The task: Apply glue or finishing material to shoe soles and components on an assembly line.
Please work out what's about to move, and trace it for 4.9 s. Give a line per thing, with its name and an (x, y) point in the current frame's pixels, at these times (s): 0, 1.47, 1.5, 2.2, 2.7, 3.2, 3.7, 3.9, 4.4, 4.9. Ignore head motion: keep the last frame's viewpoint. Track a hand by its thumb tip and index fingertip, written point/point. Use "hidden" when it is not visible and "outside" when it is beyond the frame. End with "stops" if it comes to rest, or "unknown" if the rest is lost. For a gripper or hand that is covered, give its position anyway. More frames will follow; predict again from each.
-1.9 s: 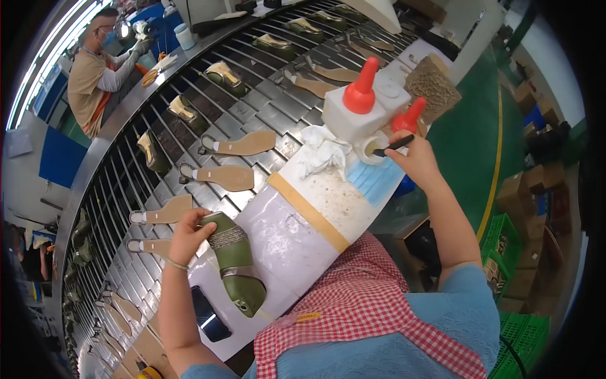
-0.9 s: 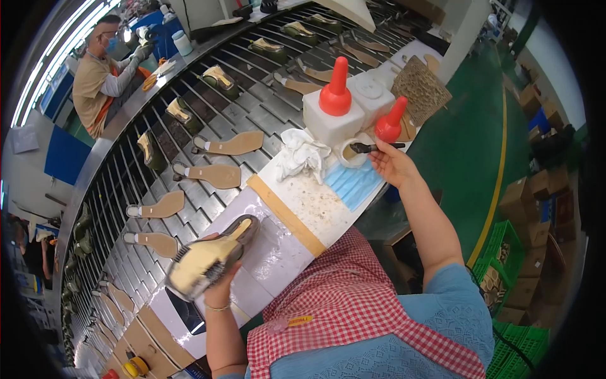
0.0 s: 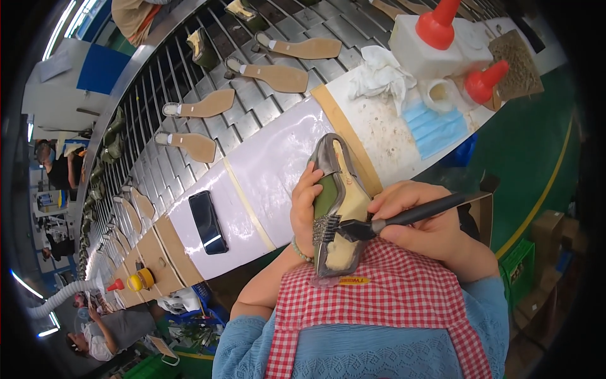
black glue brush: (402, 217) (381, 231) (380, 235) (392, 241) (455, 98) (459, 104) (453, 104) (467, 144) (355, 258) (356, 286)
olive green shoe on a last: (338, 206) (323, 212) (323, 212) (328, 218) (299, 214) (298, 211) (286, 210) (305, 209) (312, 227) (313, 233)
left hand: (343, 201)/(318, 187) (294, 252)/(336, 194) (294, 253)/(337, 195) (298, 253)/(340, 196) (270, 235)/(306, 197) (272, 232)/(303, 194) (237, 214)/(298, 185) (258, 193)/(318, 185) (275, 208)/(325, 205) (276, 215)/(325, 214)
right hand: (386, 233)/(384, 217) (358, 237)/(363, 222) (357, 240)/(362, 225) (371, 258)/(376, 239) (448, 102)/(454, 96) (448, 110)/(453, 105) (469, 108)/(461, 113) (477, 140)/(466, 139) (339, 276)/(339, 260) (337, 300)/(339, 289)

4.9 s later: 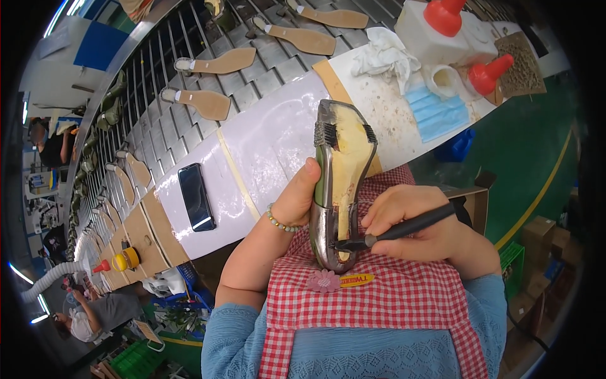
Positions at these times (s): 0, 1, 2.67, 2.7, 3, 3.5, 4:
black glue brush: (400, 229) (389, 163) (372, 164) (368, 163) (356, 129) (336, 87) (327, 91)
olive green shoe on a last: (342, 182) (292, 213) (233, 172) (221, 170) (132, 109) (154, 42) (171, 42)
left hand: (307, 156)/(351, 166) (310, 206)/(277, 196) (182, 180)/(225, 137) (167, 174)/(217, 132) (96, 127)/(117, 94) (151, 48)/(150, 37) (112, 62)/(122, 57)
right hand: (377, 248)/(382, 233) (375, 169)/(377, 156) (361, 168)/(363, 158) (358, 168)/(361, 157) (348, 133)/(353, 120) (328, 91)/(336, 82) (318, 93)/(325, 86)

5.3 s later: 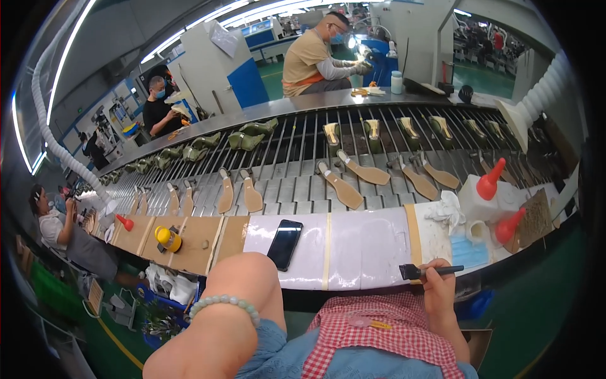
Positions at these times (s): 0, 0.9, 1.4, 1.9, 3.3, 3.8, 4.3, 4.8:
black glue brush: (432, 271) (395, 258) (394, 258) (383, 260) (377, 252) (368, 248) (367, 248) (374, 251)
left hand: outside (391, 327)/(399, 304) (349, 287)/(369, 290) (344, 218)/(341, 210) (331, 204)/(328, 201) (320, 193)/(314, 196) (323, 198)/(316, 198) (329, 201)/(324, 202)
right hand: (429, 270)/(431, 264) (390, 256)/(391, 254) (388, 259)/(389, 255) (376, 262)/(375, 259) (369, 256)/(369, 252) (362, 253)/(360, 249) (362, 254)/(360, 249) (366, 255)/(366, 252)

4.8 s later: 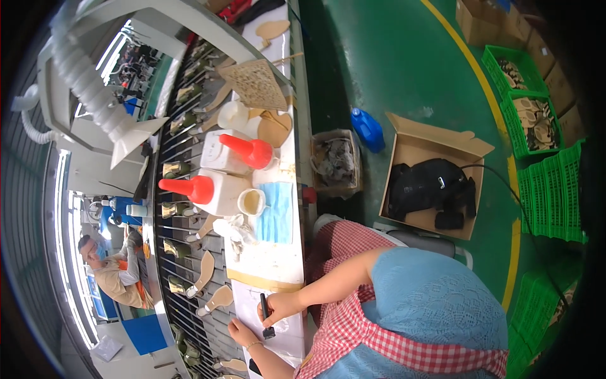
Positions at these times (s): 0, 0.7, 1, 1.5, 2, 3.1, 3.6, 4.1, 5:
black glue brush: (265, 315) (272, 309) (276, 309) (279, 302) (277, 307) (274, 312) (275, 317) (259, 310) (254, 208)
olive green shoe on a last: hidden hidden hidden hidden hidden (182, 330) (197, 328) (210, 360) (228, 353)
left hand: (233, 318)/(236, 318) (242, 314)/(242, 315) (245, 316)/(244, 316) (218, 335)/(217, 332) (242, 317)/(231, 320) (221, 338)/(214, 337) (211, 333)/(204, 333) (191, 368)/(193, 360) (241, 351)/(234, 342)
right hand: (267, 326)/(266, 322) (272, 320)/(273, 314) (277, 318)/(278, 314) (281, 308)/(278, 303) (278, 312)/(276, 308) (276, 318)/(272, 314) (279, 323)/(274, 320) (260, 316)/(258, 311) (259, 215)/(254, 207)

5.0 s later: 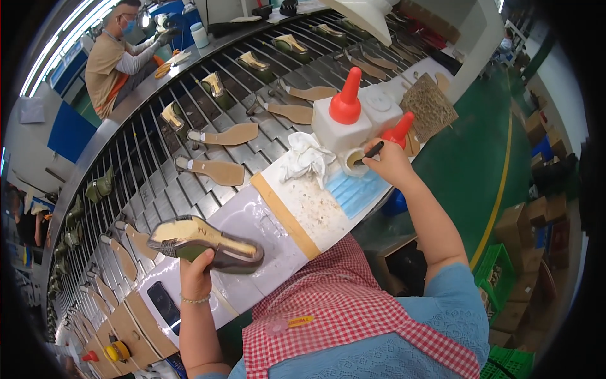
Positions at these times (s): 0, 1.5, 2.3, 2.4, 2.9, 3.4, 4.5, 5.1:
black glue brush: (370, 153) (323, 266) (328, 265) (328, 239) (307, 278) (310, 279) (312, 301) (386, 178)
olive green shoe on a last: (205, 244) (276, 271) (256, 278) (231, 260) (260, 290) (263, 297) (257, 305) (260, 300)
left hand: (209, 252)/(203, 232) (295, 271)/(260, 249) (276, 273)/(253, 247) (252, 280)/(245, 249) (277, 306)/(282, 272) (280, 311)/(285, 277) (279, 315)/(284, 290) (269, 318)/(272, 283)
right hand: (367, 160)/(370, 153) (310, 279)/(308, 267) (316, 278)/(314, 266) (327, 246)/(322, 232) (289, 286)/(290, 274) (294, 286)/(297, 275) (296, 307)/(298, 295) (374, 186)/(381, 175)

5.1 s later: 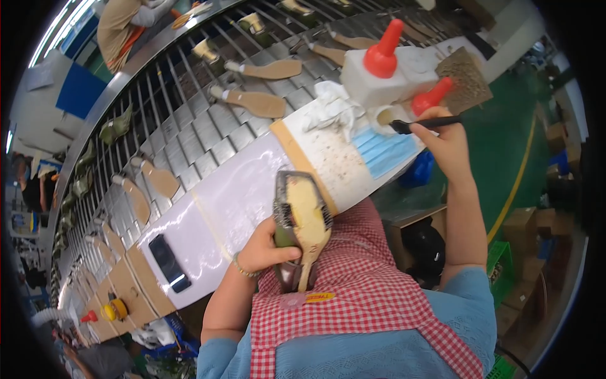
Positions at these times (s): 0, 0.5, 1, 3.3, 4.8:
black glue brush: (425, 123) (398, 114) (415, 123) (337, 207) (306, 201)
olive green shoe on a last: (301, 227) (283, 229) (273, 227) (254, 250) (212, 232)
left hand: (299, 256)/(303, 220) (281, 247)/(284, 221) (271, 243)/(274, 216) (280, 259)/(243, 224) (226, 247)/(211, 221)
right hand: (414, 129)/(421, 120) (393, 124)/(398, 116) (410, 120)/(410, 118) (327, 212)/(328, 199) (292, 214)/(293, 200)

